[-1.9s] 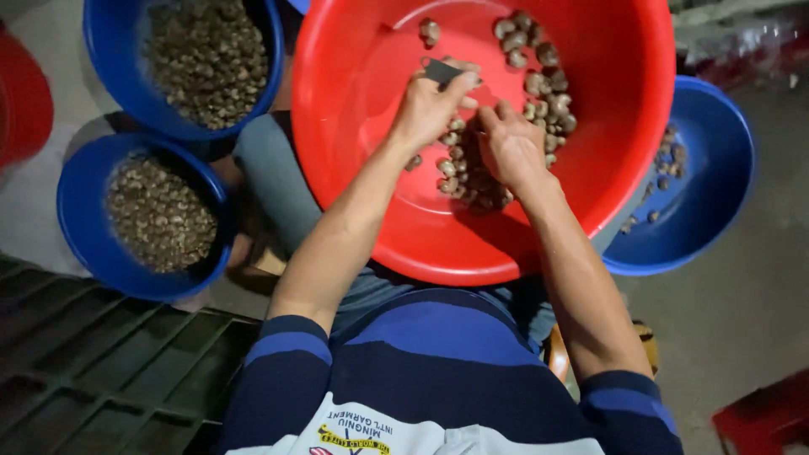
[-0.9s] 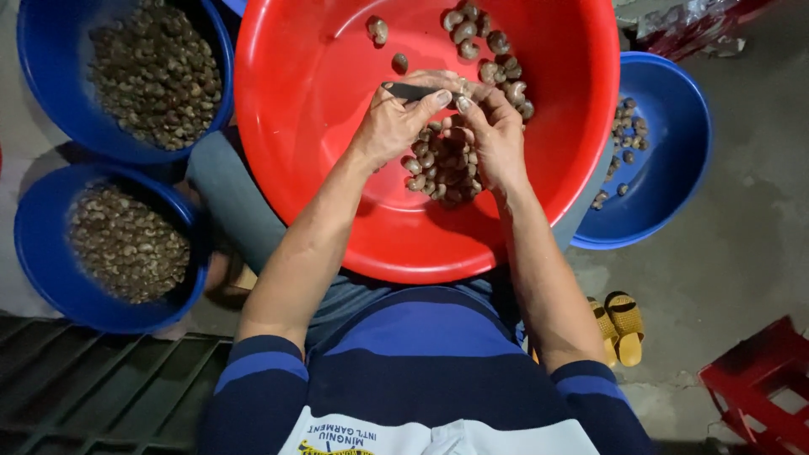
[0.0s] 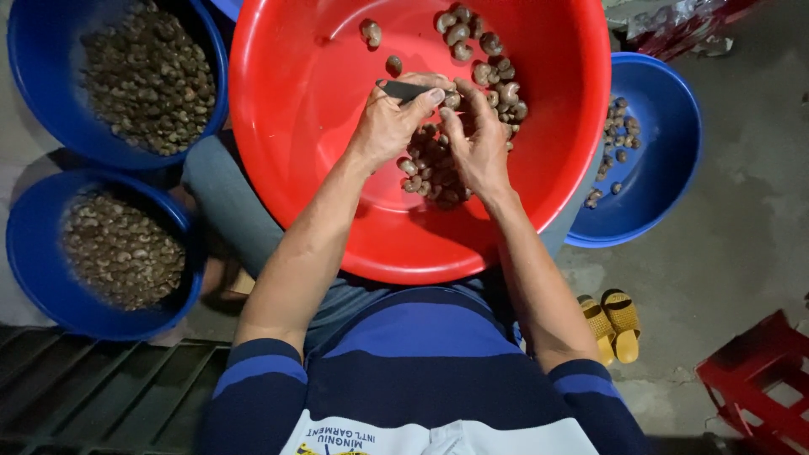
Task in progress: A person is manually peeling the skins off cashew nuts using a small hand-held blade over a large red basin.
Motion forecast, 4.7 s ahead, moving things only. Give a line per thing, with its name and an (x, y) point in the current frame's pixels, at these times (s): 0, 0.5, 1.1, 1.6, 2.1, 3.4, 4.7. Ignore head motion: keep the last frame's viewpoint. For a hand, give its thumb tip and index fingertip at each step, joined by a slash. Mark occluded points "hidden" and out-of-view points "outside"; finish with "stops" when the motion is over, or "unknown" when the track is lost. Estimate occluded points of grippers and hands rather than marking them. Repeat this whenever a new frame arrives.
small dark metal peeling blade: (407, 91) (404, 92) (391, 81) (388, 83) (403, 94) (413, 101) (400, 88)
cashew nut: (451, 100) (453, 95) (658, 144) hidden hidden hidden hidden
cashew nut: hidden hidden hidden hidden (449, 97) (460, 108) (642, 137)
left hand: (441, 94)/(450, 85) (438, 89)/(450, 80) (422, 80)/(433, 70) (421, 85)/(428, 79) (434, 91)/(442, 82) (454, 100)/(458, 93) (427, 90)/(433, 81)
right hand: (446, 109)/(455, 82) (461, 100)/(451, 96) (656, 154)/(678, 144) (457, 143)/(449, 126) (451, 105)/(452, 91) (452, 119)/(469, 92) (644, 143)/(670, 130)

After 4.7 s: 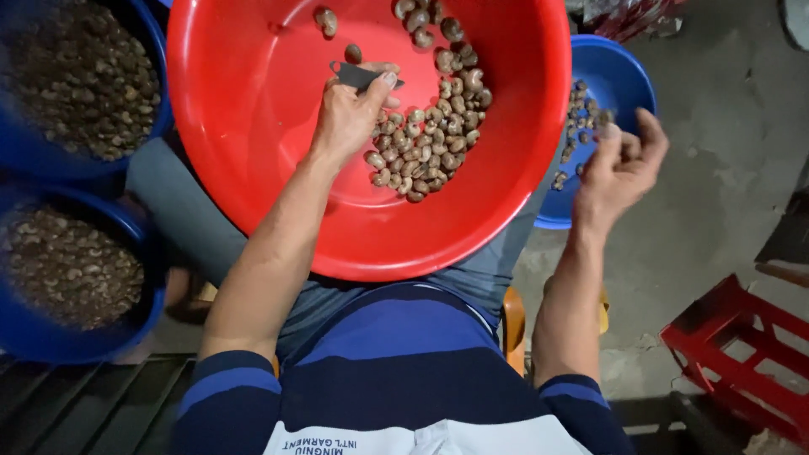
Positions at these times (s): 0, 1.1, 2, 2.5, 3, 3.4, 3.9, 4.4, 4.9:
small dark metal peeling blade: (362, 77) (364, 80) (363, 85) (369, 89) (379, 93) (383, 97) (325, 59) stops
cashew nut: hidden (412, 85) (420, 90) (424, 97) (426, 104) (430, 108) (605, 117) hidden hidden
left hand: (389, 79)/(395, 69) (399, 79)/(411, 72) (402, 85)/(416, 77) (407, 89)/(420, 81) (414, 100)/(426, 90) (417, 103)/(423, 96) (354, 52)/(360, 43) (349, 49)/(356, 41) (355, 51)/(362, 42)
right hand: (607, 125)/(631, 111) (415, 91)/(412, 79) (419, 103)/(424, 78) (429, 103)/(429, 80) (425, 108)/(430, 84) (426, 118)/(433, 90) (608, 125)/(628, 106) (386, 93)/(386, 65) (378, 87)/(382, 80)

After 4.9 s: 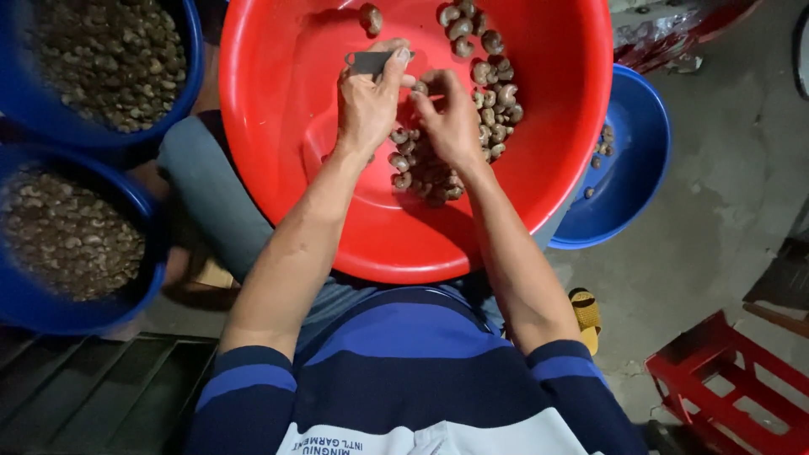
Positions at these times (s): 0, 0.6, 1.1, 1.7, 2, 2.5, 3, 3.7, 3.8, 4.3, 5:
small dark metal peeling blade: (374, 62) (411, 88) (412, 85) (422, 98) (424, 97) (419, 91) (400, 72) (371, 58) (374, 58) (409, 85) (416, 90)
cashew nut: (420, 88) (458, 99) (458, 100) (466, 115) (465, 116) (465, 109) (629, 131) hidden hidden hidden hidden
left hand: (404, 54)/(410, 46) (449, 93)/(461, 85) (449, 94)/(459, 85) (459, 107)/(468, 100) (458, 107)/(465, 100) (456, 100)/(465, 95) (426, 77)/(432, 65) (396, 50)/(404, 38) (400, 51)/(407, 39) (449, 91)/(460, 84) (452, 94)/(463, 88)
right hand: (417, 92)/(422, 85) (457, 104)/(460, 83) (453, 113)/(455, 87) (456, 120)/(467, 101) (455, 125)/(469, 105) (459, 120)/(471, 102) (640, 144)/(666, 133) (389, 137)/(387, 128) (387, 135)/(389, 124) (460, 105)/(457, 87) (464, 108)/(460, 89)

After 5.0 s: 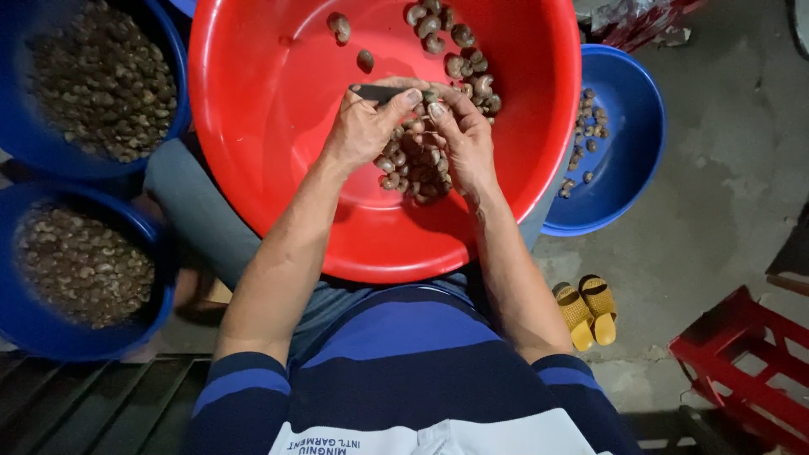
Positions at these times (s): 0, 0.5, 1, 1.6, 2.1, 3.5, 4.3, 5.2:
small dark metal peeling blade: (382, 94) (391, 100) (394, 102) (367, 78) (343, 73) (385, 96) stops
left hand: (416, 94)/(428, 87) (427, 106)/(439, 97) (427, 104)/(435, 98) (392, 75)/(399, 64) (366, 62)/(373, 49) (419, 97)/(431, 89) (422, 104)/(435, 98) (431, 104)/(437, 96)
right hand: (433, 107)/(430, 89) (436, 112)/(441, 93) (439, 117)/(450, 100) (563, 129)/(572, 117) (374, 184)/(356, 150) (431, 112)/(434, 85) (429, 123)/(441, 99) (426, 121)/(444, 103)

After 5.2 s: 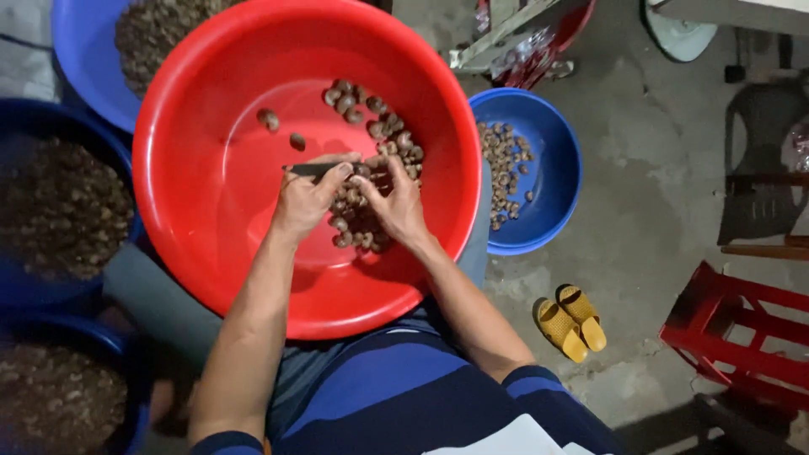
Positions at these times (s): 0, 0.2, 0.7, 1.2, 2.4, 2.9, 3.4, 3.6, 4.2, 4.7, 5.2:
small dark metal peeling blade: (313, 169) (310, 170) (305, 169) (297, 162) (287, 155) (291, 158) stops
small dark bottle with white cap: hidden hidden hidden hidden hidden hidden hidden (690, 84) (466, 193) (460, 244) (447, 300)
cashew nut: (362, 169) (362, 166) (359, 164) (444, 146) hidden hidden hidden hidden hidden hidden hidden
left hand: (352, 164)/(357, 156) (352, 163)/(359, 155) (343, 160)/(351, 150) (335, 150)/(340, 147) (312, 142)/(320, 136) (321, 151)/(326, 146) stops
right hand: (356, 179)/(369, 161) (358, 172)/(363, 161) (362, 168)/(362, 162) (442, 153)/(451, 144) (372, 186)/(360, 163) unknown

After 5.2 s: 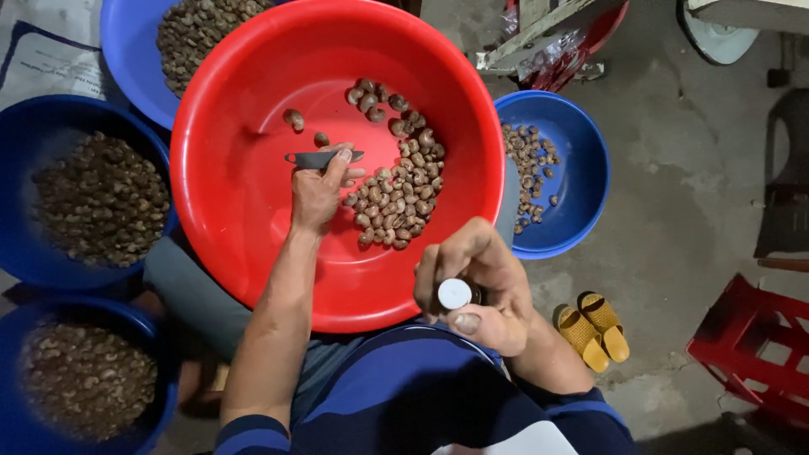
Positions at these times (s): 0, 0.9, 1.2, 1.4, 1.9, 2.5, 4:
small dark bottle with white cap: (458, 301) hidden hidden hidden hidden hidden (587, 230)
right hand: (451, 322)/(445, 273) (466, 365)/(450, 416) (471, 349)/(456, 394) (461, 286)/(455, 328) (460, 347)/(461, 371) (521, 415)/(514, 416) (646, 206)/(583, 184)

